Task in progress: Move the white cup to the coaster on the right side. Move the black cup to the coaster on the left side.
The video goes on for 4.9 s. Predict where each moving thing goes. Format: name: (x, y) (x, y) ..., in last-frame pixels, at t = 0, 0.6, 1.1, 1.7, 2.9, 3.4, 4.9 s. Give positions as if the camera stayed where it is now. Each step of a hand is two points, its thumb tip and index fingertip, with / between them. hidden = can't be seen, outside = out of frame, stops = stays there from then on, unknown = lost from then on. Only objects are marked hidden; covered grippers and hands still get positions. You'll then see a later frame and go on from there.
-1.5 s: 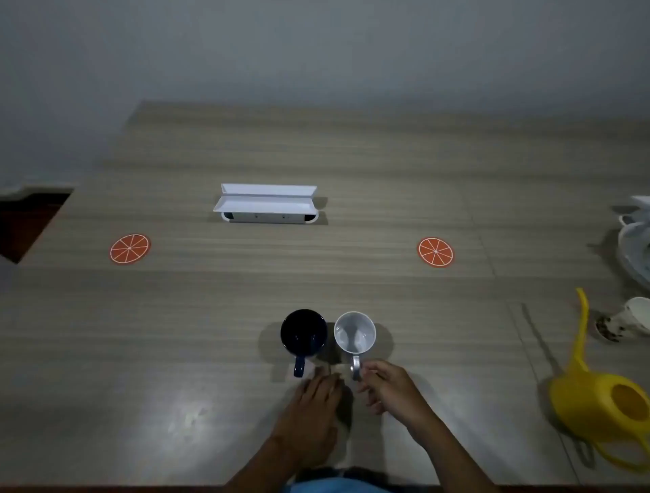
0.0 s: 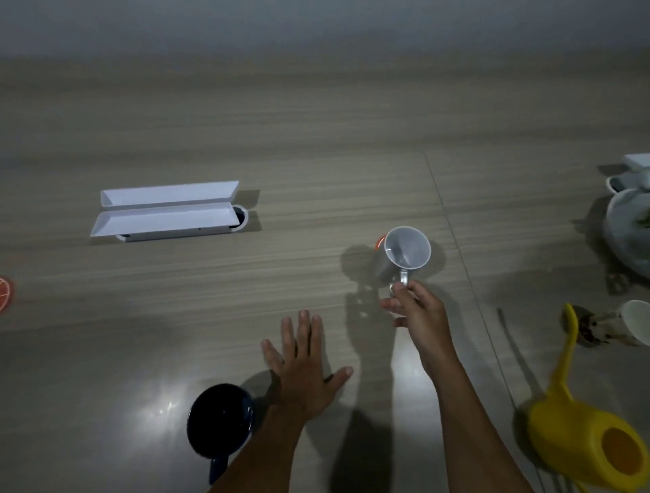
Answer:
white cup: (403, 253) (418, 242) (412, 238) stops
black cup: (221, 420) (221, 420) (221, 420) (221, 420) (221, 420) (218, 421) outside
left hand: (349, 366)/(313, 317) (349, 366)/(312, 317) (350, 366)/(313, 319) (346, 366)/(313, 315) outside/(209, 477) (200, 462)/(224, 470) outside
right hand: (396, 284)/(389, 286) (412, 268)/(405, 266) (408, 262)/(399, 263) (400, 310)/(403, 302) (286, 470)/(306, 402) (288, 469)/(300, 408) (111, 458)/(145, 389)

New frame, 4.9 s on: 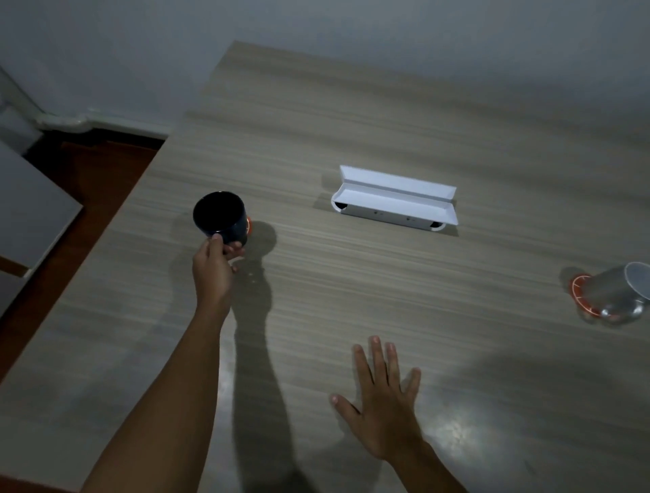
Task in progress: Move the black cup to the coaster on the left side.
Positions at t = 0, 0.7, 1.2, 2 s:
left hand: (217, 237)/(229, 252) (214, 230)/(225, 241) (207, 228)/(218, 238) (215, 227)/(213, 230)

